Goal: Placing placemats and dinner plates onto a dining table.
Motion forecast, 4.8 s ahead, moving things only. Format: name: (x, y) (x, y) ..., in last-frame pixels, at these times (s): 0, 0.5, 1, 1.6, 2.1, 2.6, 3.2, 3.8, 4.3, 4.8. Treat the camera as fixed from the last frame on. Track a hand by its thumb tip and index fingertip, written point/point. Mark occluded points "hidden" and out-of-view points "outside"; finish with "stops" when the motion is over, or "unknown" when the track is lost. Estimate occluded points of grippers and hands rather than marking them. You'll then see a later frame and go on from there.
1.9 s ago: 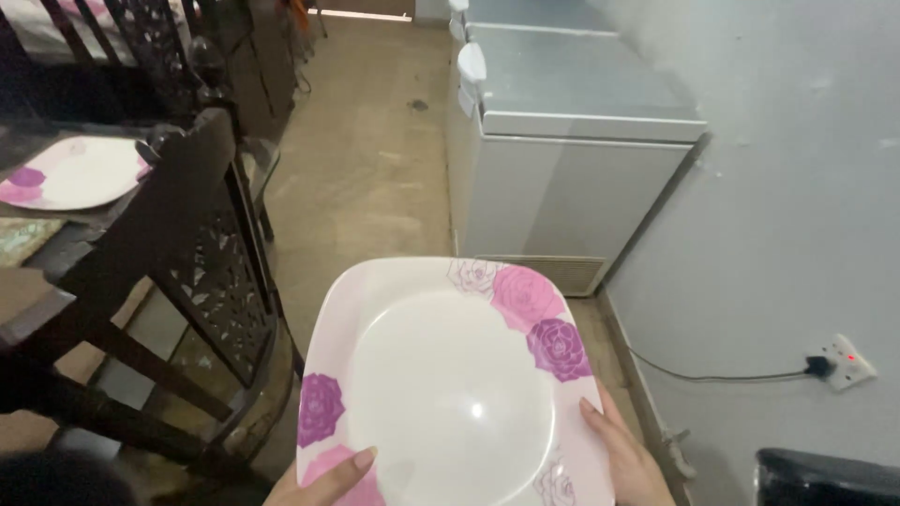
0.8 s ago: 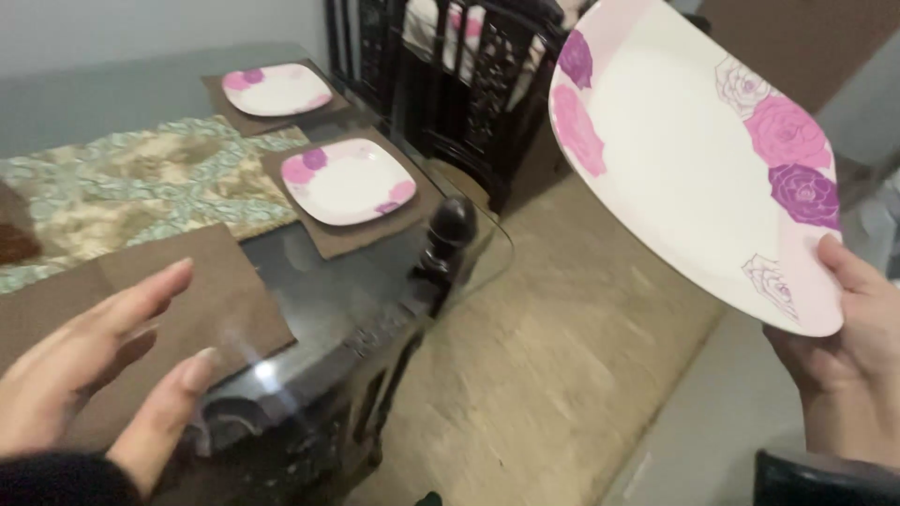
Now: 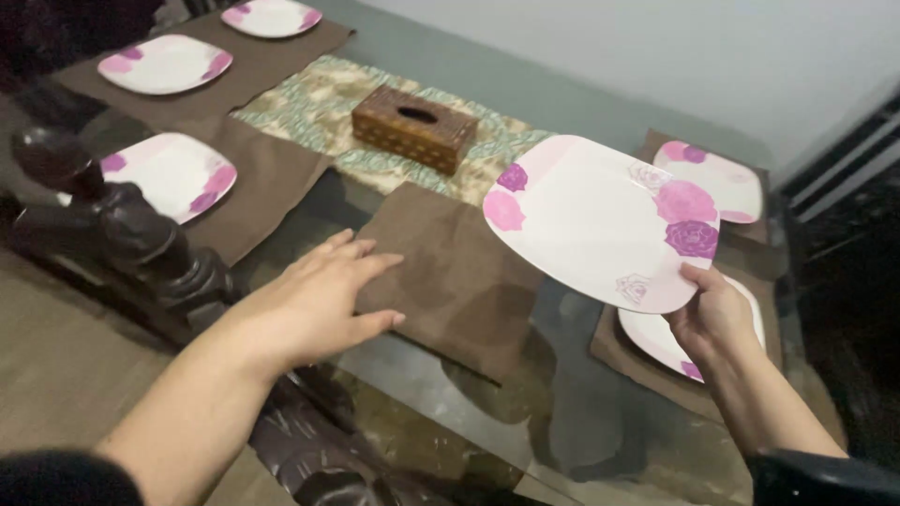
white plate with pink and purple roses: (602, 222) (511, 235) (471, 260) (460, 262) (453, 254) stops
left hand: (393, 322)/(397, 253) (382, 315)/(383, 277) (391, 306)/(387, 275) (400, 311)/(393, 281) (401, 305)/(393, 275) (404, 303)/(393, 277) (402, 304)/(393, 277) (399, 299)/(390, 272) (390, 308)/(388, 278) (186, 347)/(194, 288)
right hand: (690, 264)/(670, 254) (563, 265)/(562, 247) (516, 283)/(519, 270) (509, 289)/(505, 280) (503, 295)/(519, 285) (501, 295)/(510, 276) (500, 292)/(519, 282) (517, 370)/(537, 327) (737, 354)/(713, 328) (859, 412)/(877, 350)

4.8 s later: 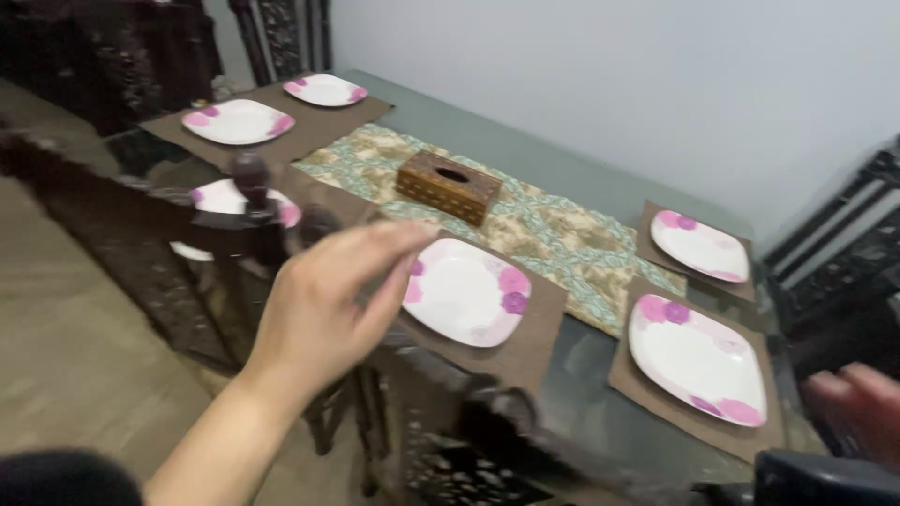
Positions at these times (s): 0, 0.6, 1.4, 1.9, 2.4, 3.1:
left hand: (405, 266)/(420, 231) outside outside outside outside (74, 142)/(95, 139)
right hand: (822, 408)/(831, 359) (187, 475)/(157, 473) (52, 309)/(23, 286) outside (41, 214)/(42, 188) (222, 266)/(228, 280)

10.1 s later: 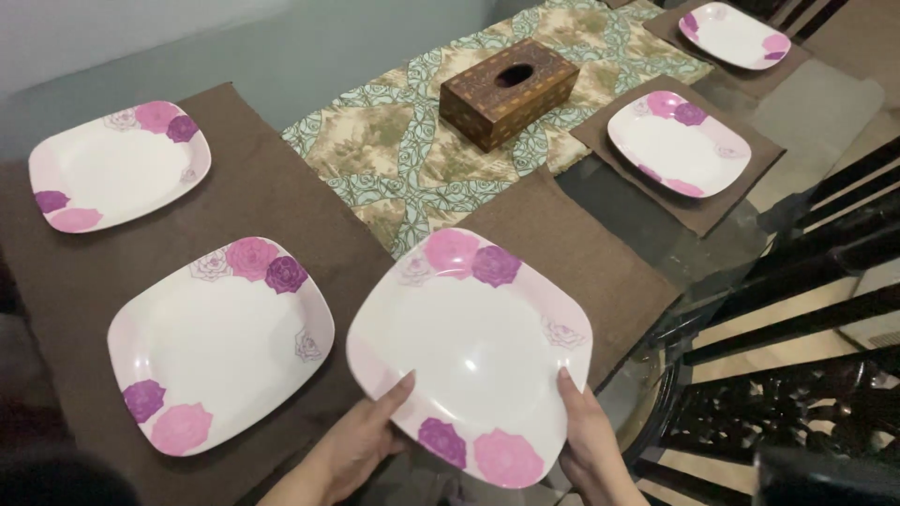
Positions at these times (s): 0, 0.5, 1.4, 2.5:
white plate with pink and purple roses: (471, 357) (553, 306) (544, 310) (529, 324)
left hand: (406, 381)/(427, 385) (309, 444)/(324, 433) (264, 469)/(289, 454) outside/(267, 491)
right hand: (559, 374)/(541, 364) (610, 346)/(606, 338) (599, 355)/(611, 349) (495, 495)/(511, 454)

